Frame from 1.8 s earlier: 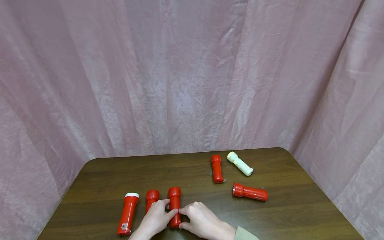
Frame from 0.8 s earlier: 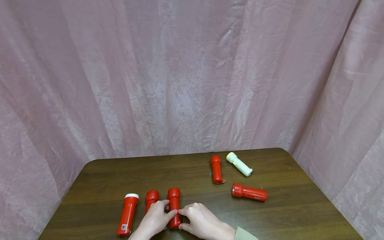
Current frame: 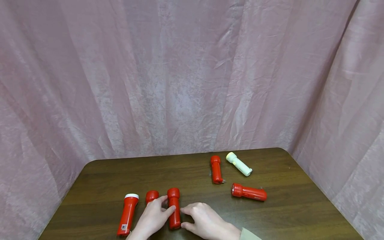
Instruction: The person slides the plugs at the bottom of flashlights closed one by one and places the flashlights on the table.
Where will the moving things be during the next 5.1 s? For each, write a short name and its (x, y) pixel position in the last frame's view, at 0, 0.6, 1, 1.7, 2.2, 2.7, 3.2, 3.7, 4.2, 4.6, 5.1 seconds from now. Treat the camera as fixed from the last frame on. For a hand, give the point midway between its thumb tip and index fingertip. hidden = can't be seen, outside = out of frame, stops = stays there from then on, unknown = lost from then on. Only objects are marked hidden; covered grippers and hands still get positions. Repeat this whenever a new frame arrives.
red plastic flashlight: (249, 193) (249, 193) (249, 193) (249, 193) (249, 193) (249, 193) (245, 192) (245, 192) (245, 192) (244, 190) (240, 187)
left hand: (170, 200) (174, 194) (181, 192) (188, 192) (195, 194) (203, 195) (208, 195) (212, 195) (215, 196) stops
right hand: (179, 217) (188, 211) (199, 208) (223, 195) (233, 191) (238, 189) (241, 191) (242, 192) (242, 192) (240, 189) (235, 187)

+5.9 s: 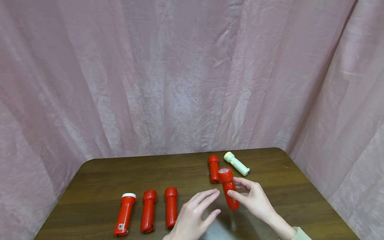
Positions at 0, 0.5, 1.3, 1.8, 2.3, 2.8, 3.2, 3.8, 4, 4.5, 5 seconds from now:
red plastic flashlight: (229, 189) (226, 189) (222, 188) (220, 190) (219, 190) (218, 191) (217, 191) stops
left hand: (219, 200) (220, 202) (218, 206) (218, 207) (217, 207) (216, 207) stops
right hand: (226, 184) (226, 182) (221, 184) (219, 186) (216, 186) (216, 187) (215, 187) stops

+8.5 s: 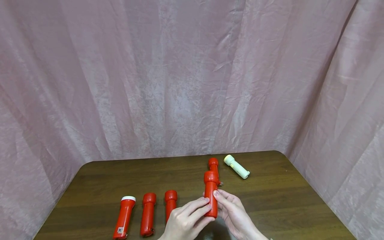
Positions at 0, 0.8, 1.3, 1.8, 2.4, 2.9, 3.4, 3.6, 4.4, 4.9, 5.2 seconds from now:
red plastic flashlight: (211, 195) (211, 197) (210, 202) (207, 205) (203, 204) (202, 204) (199, 203) (198, 203) (193, 205) stops
left hand: (210, 210) (211, 215) (203, 201) (198, 186) (197, 185) (195, 185) (193, 186) (191, 187) (186, 193) stops
right hand: (209, 191) (209, 193) (208, 197) (204, 199) (198, 198) (196, 199) (194, 199) (193, 200) (189, 206) stops

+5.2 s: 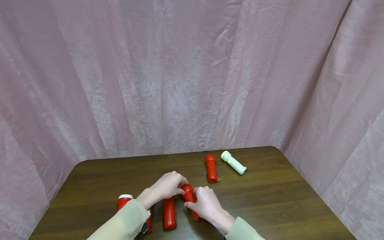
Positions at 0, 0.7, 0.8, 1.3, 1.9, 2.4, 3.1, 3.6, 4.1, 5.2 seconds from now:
red plastic flashlight: (191, 202) (188, 203) (186, 203) (182, 204) (184, 206) (190, 205) (193, 205) (191, 217) stops
left hand: (185, 190) (181, 189) (181, 189) (181, 189) (181, 190) (184, 188) (185, 186) (186, 179) (186, 177) (191, 180)
right hand: (187, 202) (185, 201) (184, 201) (183, 202) (183, 202) (183, 204) (184, 204) (189, 196) (201, 189) (210, 164)

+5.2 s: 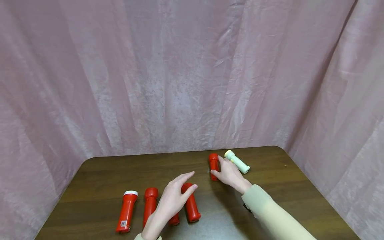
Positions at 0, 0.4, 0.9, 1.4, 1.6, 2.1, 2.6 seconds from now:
left hand: (194, 178) (199, 182) (205, 182) (208, 184) (208, 185) (209, 180) unknown

